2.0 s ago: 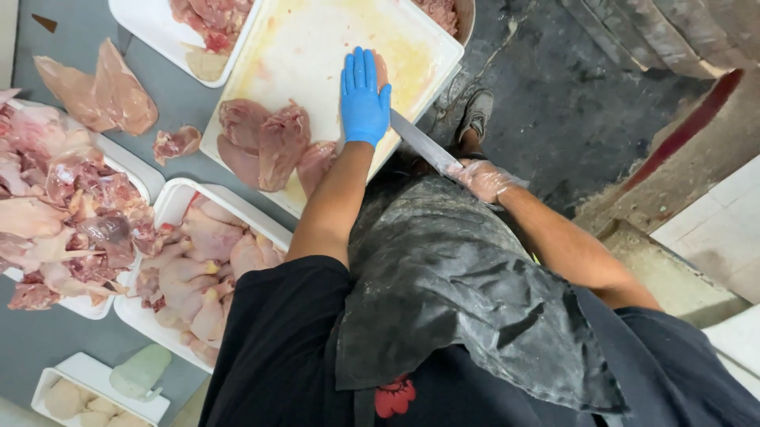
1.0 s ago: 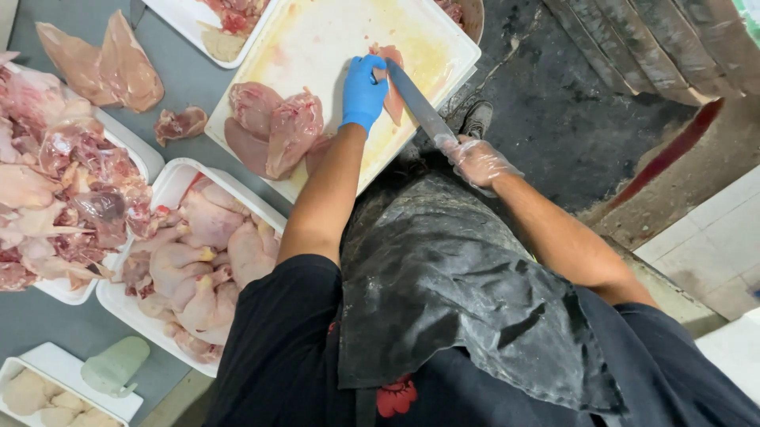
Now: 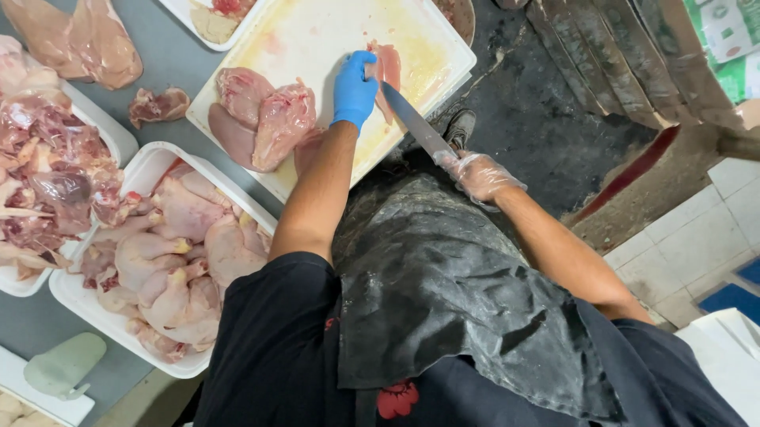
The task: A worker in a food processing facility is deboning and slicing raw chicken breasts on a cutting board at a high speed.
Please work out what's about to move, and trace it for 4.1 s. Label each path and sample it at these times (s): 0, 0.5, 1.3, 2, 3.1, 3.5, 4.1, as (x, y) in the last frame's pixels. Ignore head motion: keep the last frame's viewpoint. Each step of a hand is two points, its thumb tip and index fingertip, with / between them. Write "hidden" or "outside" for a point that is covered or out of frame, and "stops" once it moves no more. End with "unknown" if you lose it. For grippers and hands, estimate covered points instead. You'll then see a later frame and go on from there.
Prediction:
large chef's knife: (423, 130) (478, 121) (518, 43) (505, 113) (446, 114) (432, 101) (414, 97)
small chicken tenderloin: (386, 78) (395, 77) outside stops
boneless chicken breast: (308, 152) (308, 152) (319, 168) (316, 150) (399, 82) (403, 77) (396, 81)
left hand: (366, 80)/(375, 59) (398, 57)/(390, 56) (334, 131)/(292, 117) (308, 135)/(306, 139) (404, 118)/(402, 80) (408, 115)/(409, 71) (406, 116)/(408, 75)
right hand: (438, 154)/(455, 152) (493, 152)/(496, 152) (543, 72)/(541, 77) (515, 149)/(512, 149) (464, 150)/(460, 161) (453, 141)/(449, 150) (436, 121)/(430, 127)

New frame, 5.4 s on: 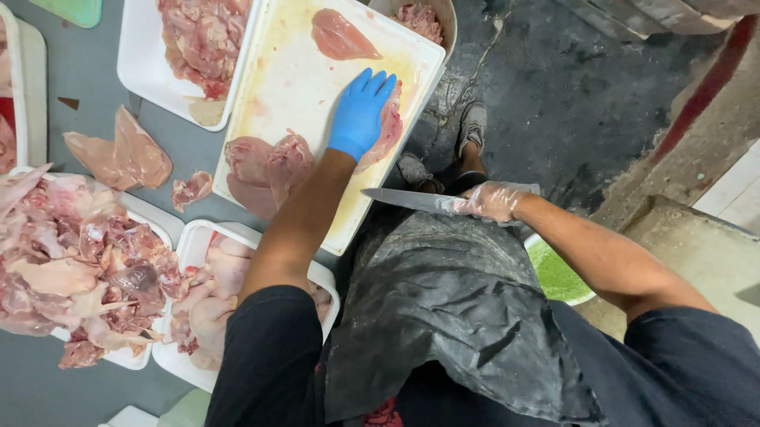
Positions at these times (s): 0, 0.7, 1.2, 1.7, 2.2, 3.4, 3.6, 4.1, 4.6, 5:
large chef's knife: (430, 203) (445, 133) (429, 115) (415, 118) (391, 135) (450, 181) (454, 158) (436, 132) (418, 112) (400, 114)
thin chicken breast slice: hidden hidden hidden hidden hidden hidden (371, 137) (359, 54) stops
left hand: (381, 108)/(392, 80) (323, 57)/(332, 27) (403, 137)/(388, 94) (402, 137)/(390, 96) (398, 135)/(392, 98) (370, 117)/(374, 115) (360, 128)/(372, 123) (391, 128)/(385, 91) (400, 142)/(391, 99) (397, 141)/(393, 102)
right hand: (454, 205)/(464, 207) (469, 159)/(470, 170) (452, 134)/(460, 152) (434, 126)/(445, 141) (408, 142)/(426, 151) (481, 194)/(485, 203) (488, 177)/(485, 194) (456, 158)/(463, 175) (437, 132)/(454, 159) (414, 127)/(437, 146)

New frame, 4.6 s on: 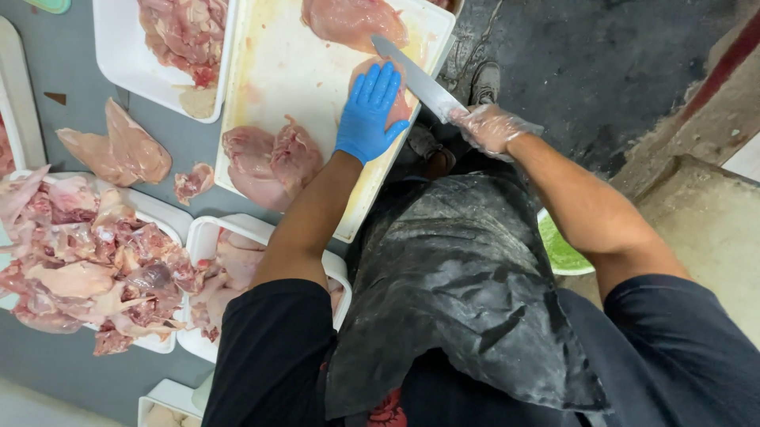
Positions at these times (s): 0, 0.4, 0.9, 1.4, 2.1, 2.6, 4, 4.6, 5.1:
large chef's knife: (427, 89) (407, 91) (403, 108) (406, 135) (410, 178) (465, 148) (549, 118) outside outside
boneless chicken breast: (380, 97) (380, 96) (380, 97) (382, 98) (381, 100) (387, 104) (385, 129) (378, 17) (297, 71)
left hand: (408, 121)/(397, 75) (405, 120)/(399, 77) (404, 115)/(400, 74) (406, 117)/(400, 75) (404, 111)/(401, 69) (367, 83)/(383, 81) (391, 121)/(401, 98) outside (295, 85)/(251, 74)
right hand: (449, 110)/(468, 139) (423, 106)/(449, 123) (440, 126)/(431, 126) (417, 142)/(440, 158) (433, 192)/(446, 195) (492, 173)/(517, 167) (565, 171)/(567, 160) outside outside

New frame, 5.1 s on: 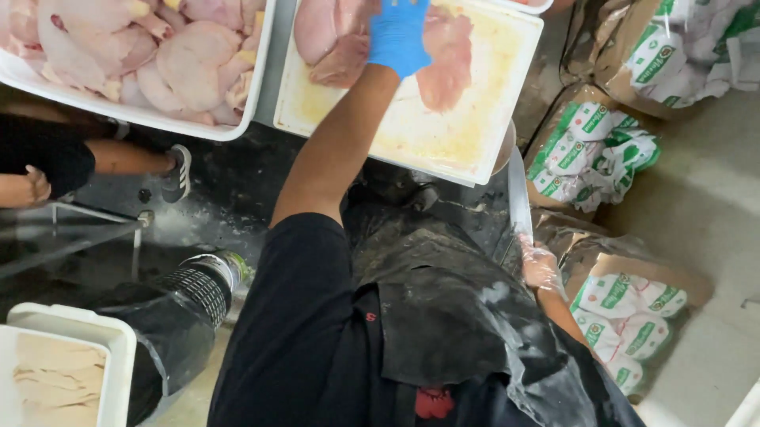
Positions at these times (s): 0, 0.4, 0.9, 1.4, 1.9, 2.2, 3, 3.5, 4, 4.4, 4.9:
large chef's knife: (520, 208) (506, 218) (468, 188) (394, 162) (370, 129) (374, 122) (445, 177) (440, 169) (410, 176) (402, 181) (389, 209)
plump boneless chicken breast: (341, 63) (359, 93) (377, 119) (373, 112) (363, 100) (364, 90) stops
narrow chicken tenderloin strip: hidden hidden hidden hidden (333, 68) outside (465, 136) (470, 138) (468, 143) (463, 145) (446, 146)
left hand: (426, 53)/(434, 7) (361, 96)/(361, 77) (368, 114)/(373, 99) (379, 103)/(366, 100) (356, 90)/(356, 87) (326, 49)/(330, 9) (414, 157)/(406, 155) (444, 146)/(474, 127) (448, 144)/(476, 130) (451, 144)/(478, 129) (445, 121)/(444, 129)
right hand: (529, 253)/(520, 233) (514, 261)/(508, 247) (456, 236)/(469, 233) (386, 211)/(385, 212) (359, 165)/(369, 175) (372, 174)/(383, 179) (419, 207)/(410, 205) (422, 192)/(409, 191) (391, 200)/(381, 201) (387, 206)/(373, 206) (376, 238)/(365, 241)

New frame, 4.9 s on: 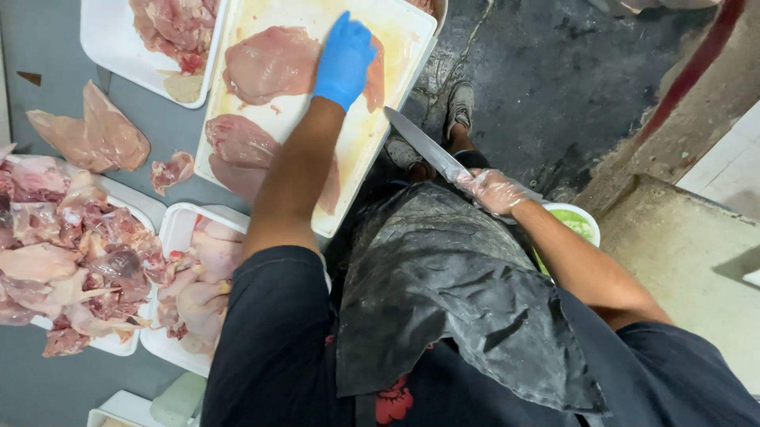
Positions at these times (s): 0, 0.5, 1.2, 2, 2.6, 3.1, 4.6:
large chef's knife: (431, 149) (403, 97) (408, 108) (377, 104) (394, 121) (429, 68) outside
left hand: (353, 59)/(362, 61) (351, 62)/(356, 47) (348, 42)/(357, 36) (346, 62)/(350, 59) (298, 59)/(302, 49) (210, 24)/(208, 20) (262, 61)/(250, 60)
right hand: (457, 174)/(460, 182) (422, 126)/(430, 130) (430, 144)/(436, 138) (430, 151)/(395, 135) (420, 158)/(445, 137) (460, 114)/(473, 97) outside

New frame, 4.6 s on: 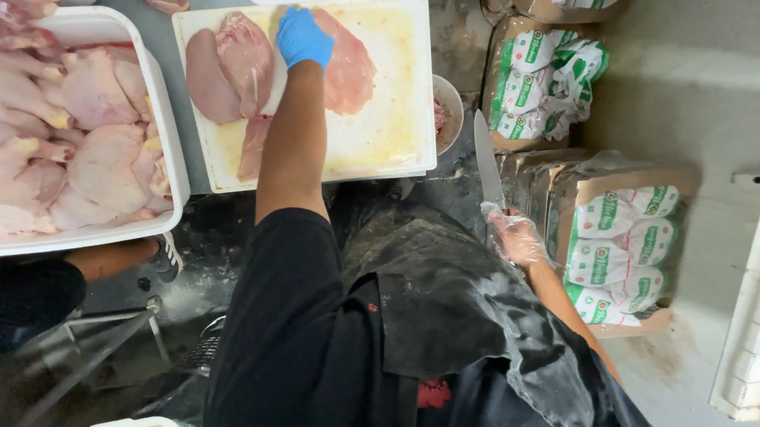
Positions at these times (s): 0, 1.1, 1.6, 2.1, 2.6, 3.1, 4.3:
large chef's knife: (489, 172) (491, 162) (490, 164) (486, 164) (475, 169) (446, 201) (381, 198)
plump boneless chicken breast: (254, 147) (254, 147) (254, 147) (254, 147) (295, 151) (359, 155) (347, 162)
narrow chicken tenderloin strip: hidden (398, 61) (387, 107) hidden hidden hidden hidden
left hand: (318, 37)/(311, 25) (385, 69)/(395, 73) (384, 139)/(386, 137) unknown
right hand: (491, 213)/(489, 214) (491, 206)/(500, 205) (489, 211)/(495, 219) (486, 211)/(492, 216) (472, 214)/(476, 222) (423, 240)/(430, 251) (377, 236)/(376, 236)

